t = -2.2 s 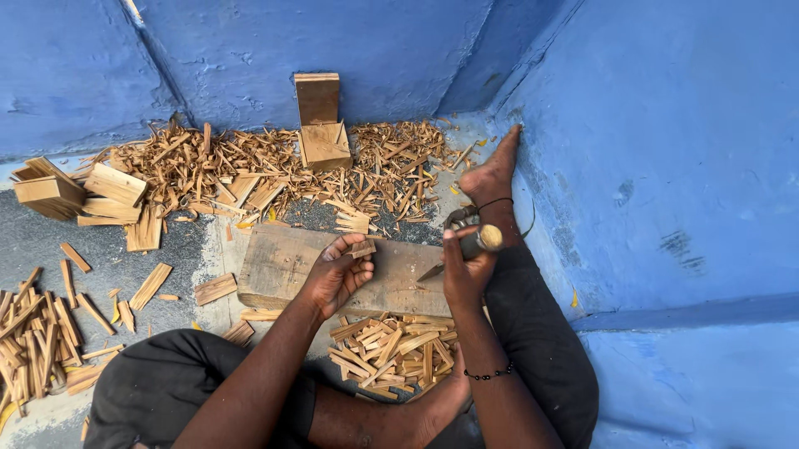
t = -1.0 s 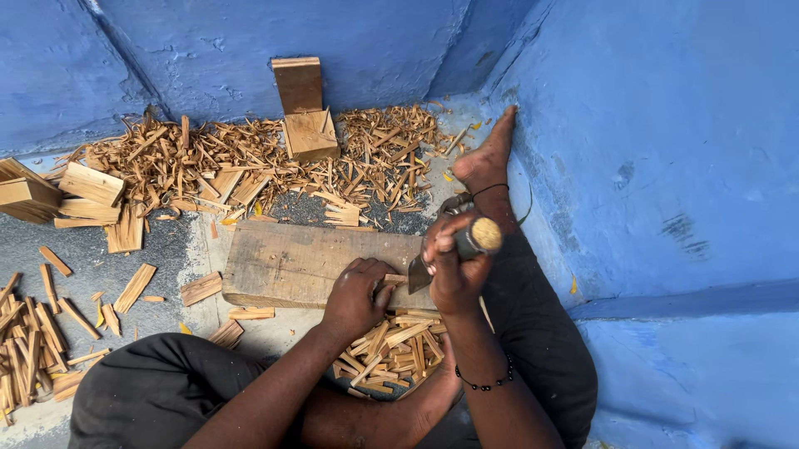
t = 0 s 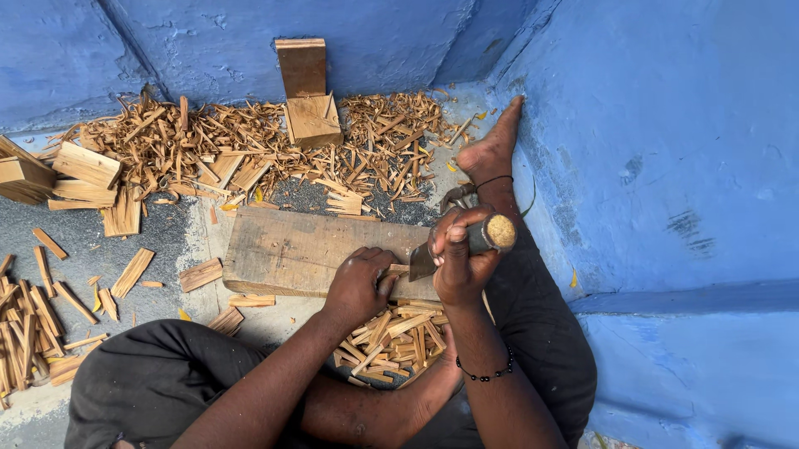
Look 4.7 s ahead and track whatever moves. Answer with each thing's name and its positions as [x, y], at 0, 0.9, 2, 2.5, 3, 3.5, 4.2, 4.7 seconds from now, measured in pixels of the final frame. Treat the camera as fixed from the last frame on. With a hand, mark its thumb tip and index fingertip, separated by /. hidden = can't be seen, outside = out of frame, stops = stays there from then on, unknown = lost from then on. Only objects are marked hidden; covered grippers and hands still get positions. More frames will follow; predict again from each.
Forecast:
right hand: [455, 230]/[457, 230] [457, 230]/[457, 230] [449, 225]/[454, 228] [442, 224]/[444, 223] [439, 222]/[441, 222] [451, 232]/[456, 229] [447, 238]/[455, 232] [454, 243]/[460, 238]

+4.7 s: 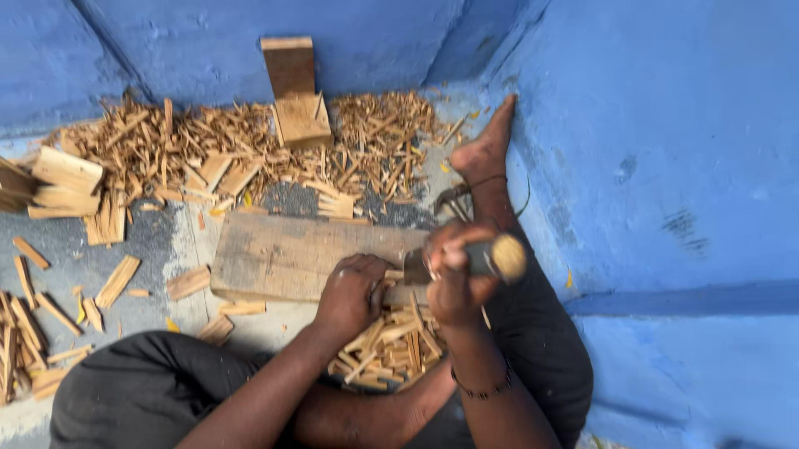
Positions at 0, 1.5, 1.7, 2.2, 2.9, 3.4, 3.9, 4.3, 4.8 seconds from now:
wide chisel with dark handle and wooden end: [459, 262] [446, 252] [457, 266] [455, 265] [433, 250] [430, 247] [447, 257] [439, 237] [421, 228]
right hand: [448, 252]/[455, 246] [438, 242]/[445, 239] [447, 256]/[453, 250] [439, 257]/[447, 248] [422, 235]/[428, 234] [415, 234]/[422, 232] [443, 237]/[445, 239] [437, 220]/[436, 217] [407, 217]/[414, 213]

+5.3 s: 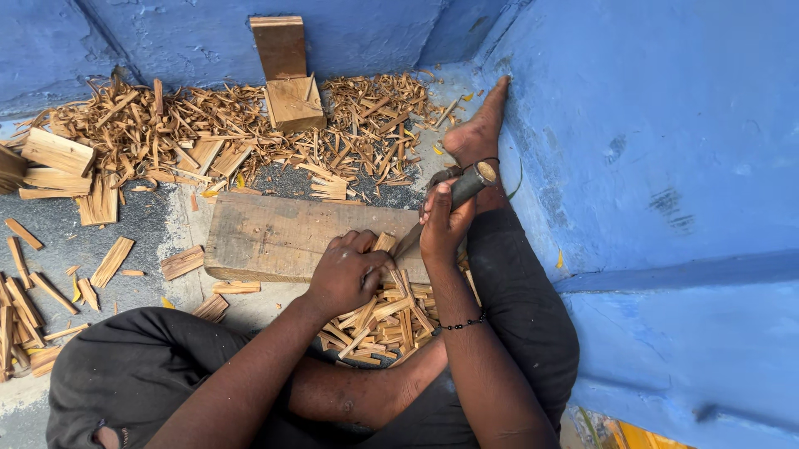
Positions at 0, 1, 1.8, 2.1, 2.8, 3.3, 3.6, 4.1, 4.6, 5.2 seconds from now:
wide chisel with dark handle and wooden end: [443, 207] [455, 210] [445, 218] [439, 210] [429, 206] [428, 209] [425, 213] [436, 217] [430, 224] [441, 230]
left hand: [376, 273]/[389, 265] [366, 258]/[368, 257] [383, 260]/[385, 234] [380, 259]/[381, 242] [380, 258]/[381, 248] [376, 260]/[383, 246] [378, 259]/[383, 247] [378, 253]/[390, 243] [373, 258]/[387, 244] [374, 259]/[390, 244]
right hand: [443, 185]/[443, 191] [463, 185]/[464, 188] [436, 205]/[439, 206] [427, 200]/[429, 200] [413, 197]/[415, 195] [409, 202]/[414, 198] [407, 209]/[411, 204] [422, 209]/[428, 205] [419, 220]/[422, 211] [418, 227]/[426, 216]

